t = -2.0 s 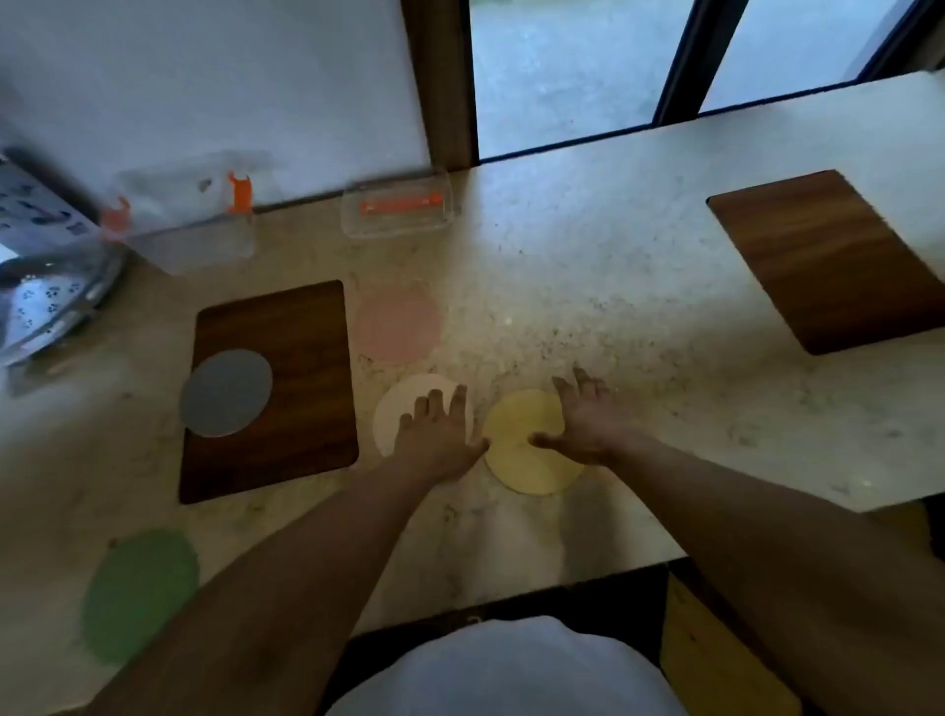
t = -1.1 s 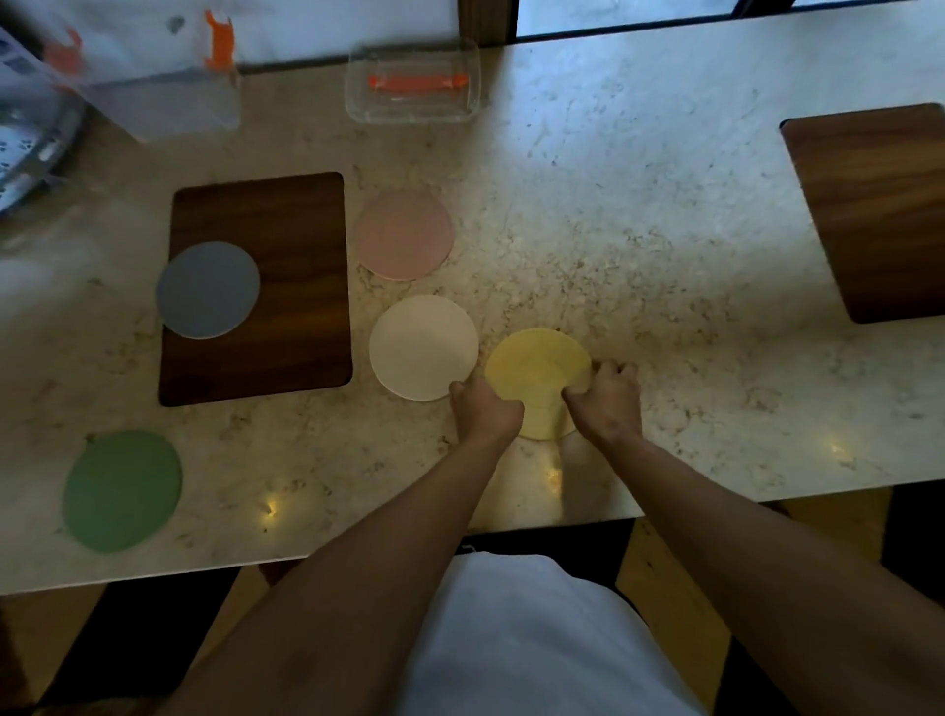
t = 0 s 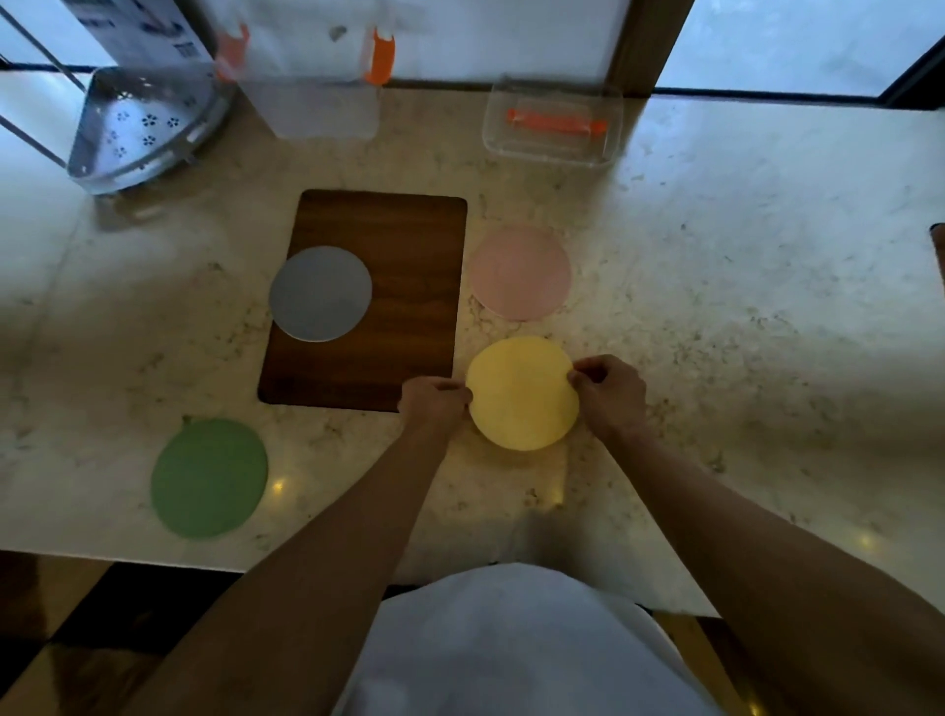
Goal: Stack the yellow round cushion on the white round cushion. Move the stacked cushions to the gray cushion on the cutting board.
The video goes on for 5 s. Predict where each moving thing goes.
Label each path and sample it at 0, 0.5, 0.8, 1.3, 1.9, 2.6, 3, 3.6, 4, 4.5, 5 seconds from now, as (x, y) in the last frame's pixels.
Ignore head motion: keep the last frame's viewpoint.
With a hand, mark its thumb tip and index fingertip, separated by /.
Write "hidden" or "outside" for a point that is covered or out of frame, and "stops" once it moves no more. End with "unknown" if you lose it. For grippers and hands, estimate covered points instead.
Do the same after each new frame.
yellow round cushion: (523, 393) (525, 391) (525, 392) (526, 391) (521, 388) (521, 265) (519, 266) (518, 267) (522, 268) (525, 284) (452, 358)
left hand: (470, 393)/(460, 389) (473, 395)/(468, 391) (471, 392)/(466, 390) (476, 392)/(465, 394) (479, 371)/(465, 375) (479, 260)/(473, 261) (474, 262)/(467, 261) (462, 263)/(467, 265) (472, 263)/(466, 261) (484, 274)/(471, 269) (399, 349)/(399, 352)
right hand: (575, 370)/(575, 366) (578, 370)/(579, 366) (580, 377)/(578, 374) (584, 374)/(572, 379) (560, 370)/(569, 369) (566, 254)/(574, 256) (563, 260)/(570, 258) (574, 259)/(570, 265) (569, 258)/(570, 275) (570, 273)/(570, 285) (500, 328)/(497, 330)

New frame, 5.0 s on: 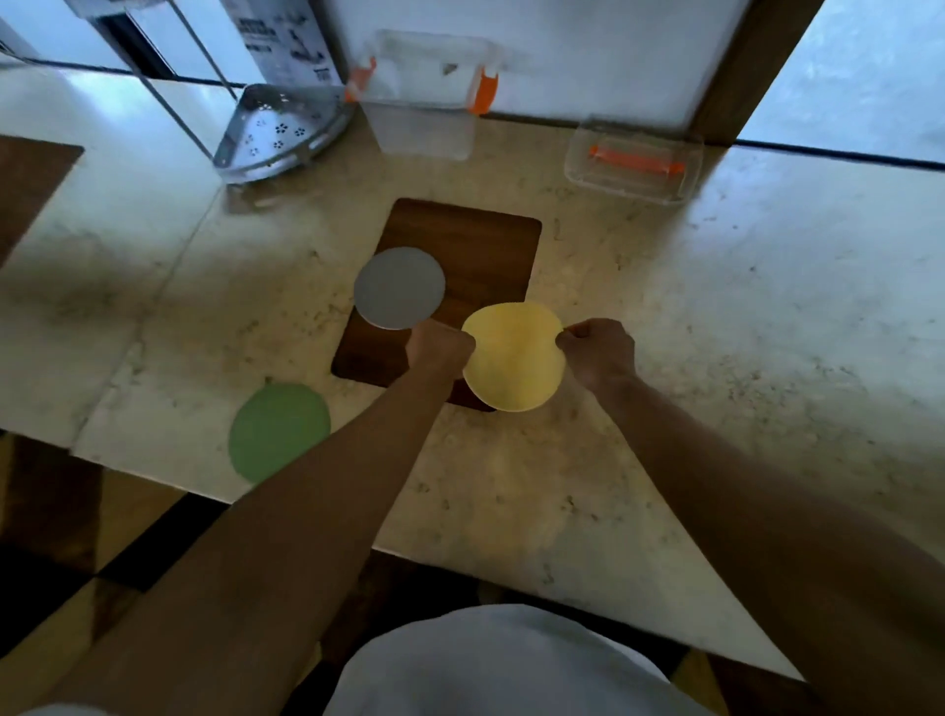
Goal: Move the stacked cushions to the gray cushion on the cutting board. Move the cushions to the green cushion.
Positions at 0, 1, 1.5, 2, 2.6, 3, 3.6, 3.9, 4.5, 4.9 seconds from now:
yellow round cushion: (514, 356) (383, 299) (397, 284) (396, 284) (397, 285) (393, 287) (321, 342) (284, 385) (269, 428) (273, 430)
left hand: (466, 341)/(467, 343) (337, 291)/(333, 289) (351, 276)/(359, 272) (348, 279)/(348, 284) (361, 278)/(353, 279) (362, 267)/(356, 279) (282, 323)/(285, 334) (237, 377)/(237, 387) (223, 422)/(222, 436) (223, 424)/(227, 438)
right hand: (562, 336)/(558, 338) (430, 288)/(435, 289) (439, 272)/(445, 274) (438, 279)/(444, 284) (440, 274)/(437, 287) (434, 271)/(427, 284) (366, 328)/(359, 330) (330, 365)/(322, 377) (314, 400)/(317, 420) (313, 403)/(321, 418)

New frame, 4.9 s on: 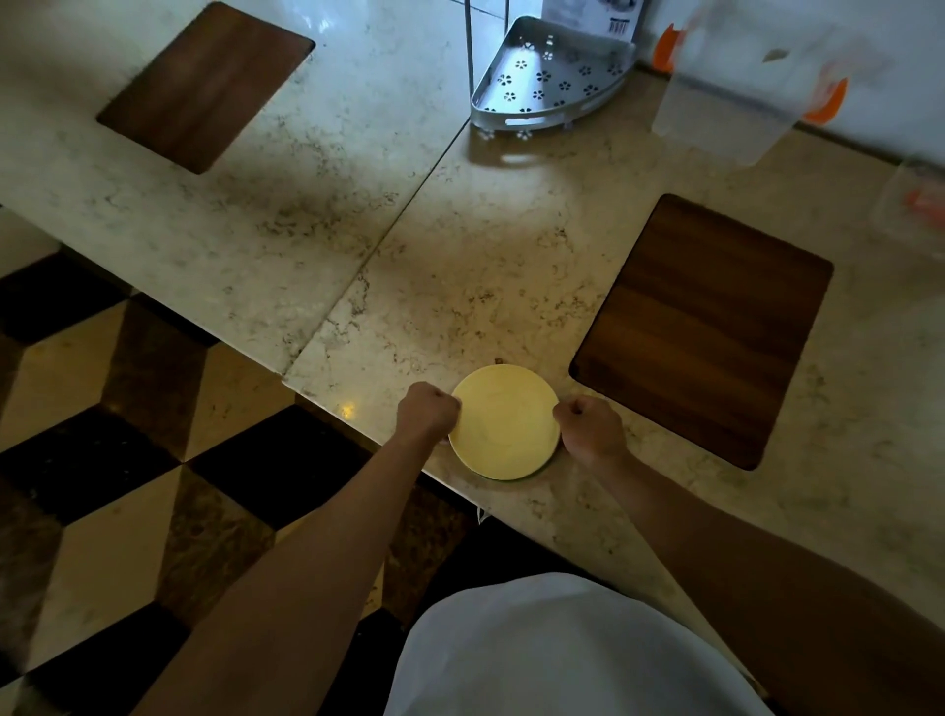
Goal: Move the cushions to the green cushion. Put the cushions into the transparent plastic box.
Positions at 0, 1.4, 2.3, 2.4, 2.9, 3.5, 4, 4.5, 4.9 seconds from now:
yellow round cushion: (505, 421) (506, 424) (505, 424) (505, 423) (530, 421) (585, 359) (638, 286) (757, 85) (798, 9)
left hand: (455, 400)/(455, 415) (463, 405)/(450, 409) (476, 397)/(456, 400) (478, 392)/(457, 399) (508, 383)/(498, 393) (554, 306)/(552, 318) (622, 230)/(604, 232) (756, 18)/(735, 27) outside
right hand: (556, 405)/(555, 421) (552, 413)/(569, 432) (555, 411)/(560, 433) (558, 412)/(563, 434) (590, 416)/(592, 437) (649, 359)/(647, 362) (716, 266)/(709, 273) (853, 53)/(846, 71) outside

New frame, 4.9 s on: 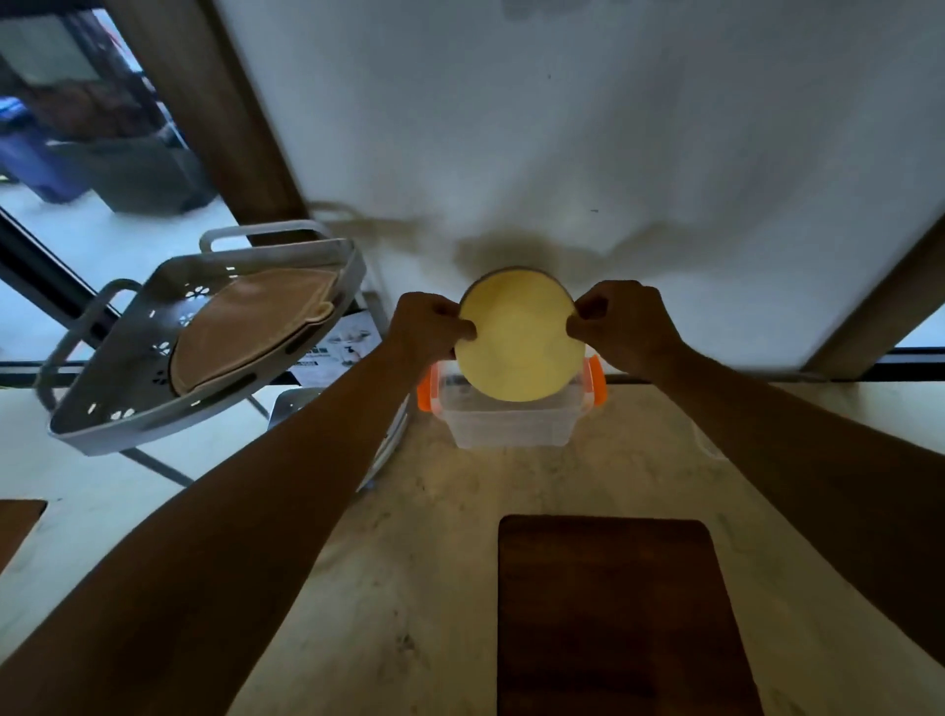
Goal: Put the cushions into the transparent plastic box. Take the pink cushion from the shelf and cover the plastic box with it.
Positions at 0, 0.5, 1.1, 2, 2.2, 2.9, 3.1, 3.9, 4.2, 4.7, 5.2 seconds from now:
yellow round cushion: (520, 335) (504, 340) (505, 352) (508, 354) (509, 356) (507, 356) (506, 375) stops
pink lettered cushion with hanging loop: (251, 325) (251, 325) (251, 325) (251, 325) (251, 325) (251, 325) (251, 325) (251, 325) (261, 310) (257, 307) (252, 258)
left hand: (471, 344)/(467, 325) (463, 351)/(463, 336) (461, 349)/(462, 338) (466, 344)/(464, 337) (466, 347)/(464, 338) (469, 344)/(460, 320) (465, 342)/(451, 316) (262, 358)/(255, 319) (252, 365)/(234, 319) (260, 334)/(274, 326) (201, 315)/(216, 309)
right hand: (569, 325)/(574, 321) (551, 340)/(549, 332) (547, 344)/(547, 337) (545, 341)/(546, 335) (550, 343)/(553, 335) (542, 337)/(552, 313) (529, 343)/(554, 305) (328, 350)/(387, 309) (283, 303)/(336, 351) (298, 319)/(292, 337) (218, 261)/(233, 275)

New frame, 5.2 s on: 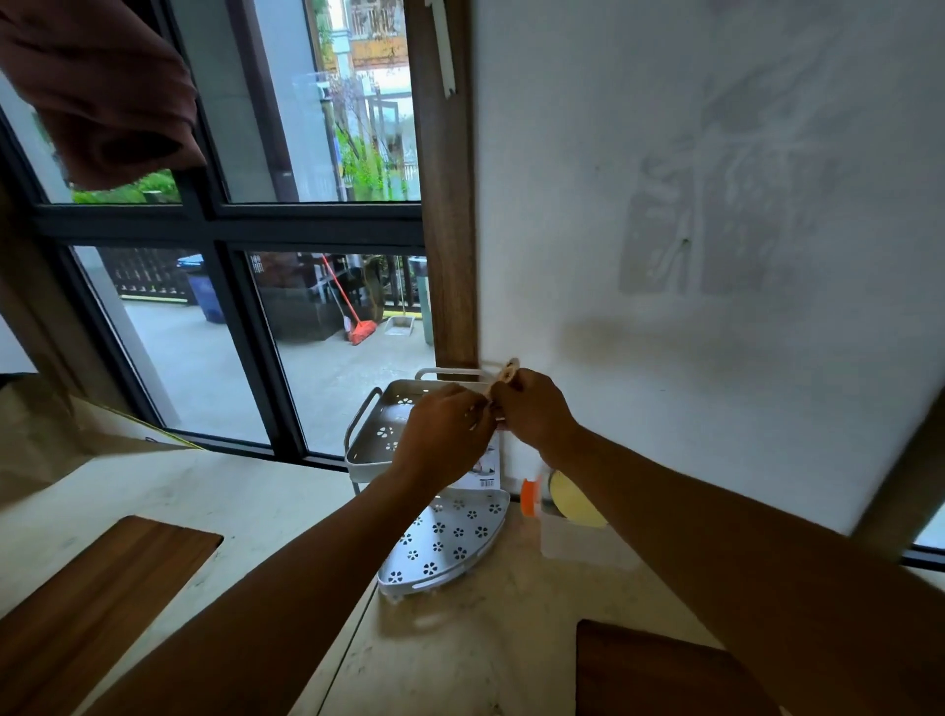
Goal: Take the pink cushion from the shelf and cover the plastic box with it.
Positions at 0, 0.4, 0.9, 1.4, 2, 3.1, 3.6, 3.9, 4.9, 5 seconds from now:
pink lettered cushion with hanging loop: (487, 388) (551, 470) (630, 507) (632, 495) (610, 459) (590, 486) (591, 489) (591, 489) (593, 490) (593, 483)
left hand: (489, 409)/(489, 408) (504, 415)/(500, 376) (570, 477)/(574, 476) (592, 450)/(594, 444) (576, 432)/(574, 429) (560, 459)/(562, 457) (564, 462)/(565, 458) stops
right hand: (495, 388)/(493, 395) (558, 408)/(570, 411) (674, 441)/(657, 444) (697, 486)/(710, 476) (653, 435)/(657, 436) (621, 472)/(625, 472) (625, 473)/(630, 473) (625, 473)/(629, 471) (618, 477)/(621, 465) (621, 471)/(623, 460)

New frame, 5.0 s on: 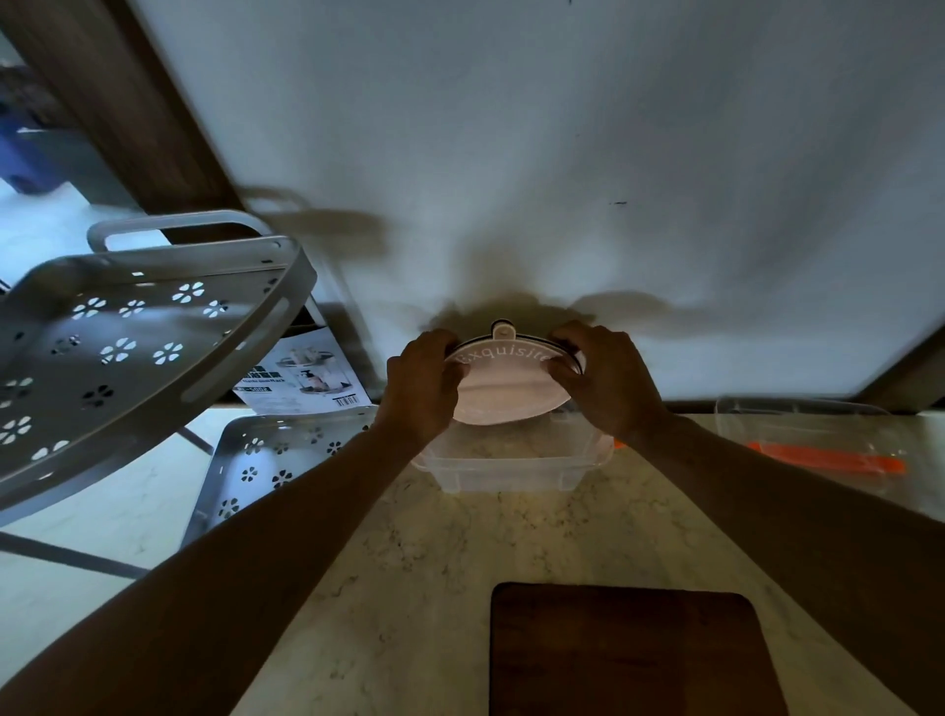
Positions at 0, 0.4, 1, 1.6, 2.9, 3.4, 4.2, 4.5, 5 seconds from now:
left hand: (462, 361)/(459, 349) (460, 368)/(459, 359) (460, 380)/(462, 364) (458, 361)/(463, 347) (458, 376)/(461, 365) (455, 373)/(461, 358) (456, 369)/(460, 356) (457, 363)/(457, 351) (463, 359)/(455, 351)
right hand: (548, 361)/(551, 341) (542, 373)/(542, 353) (547, 368)/(546, 350) (550, 360)/(549, 346) (555, 382)/(545, 351) (552, 381)/(551, 365) (555, 368)/(553, 356) (554, 362)/(551, 346) (545, 356)/(549, 341)

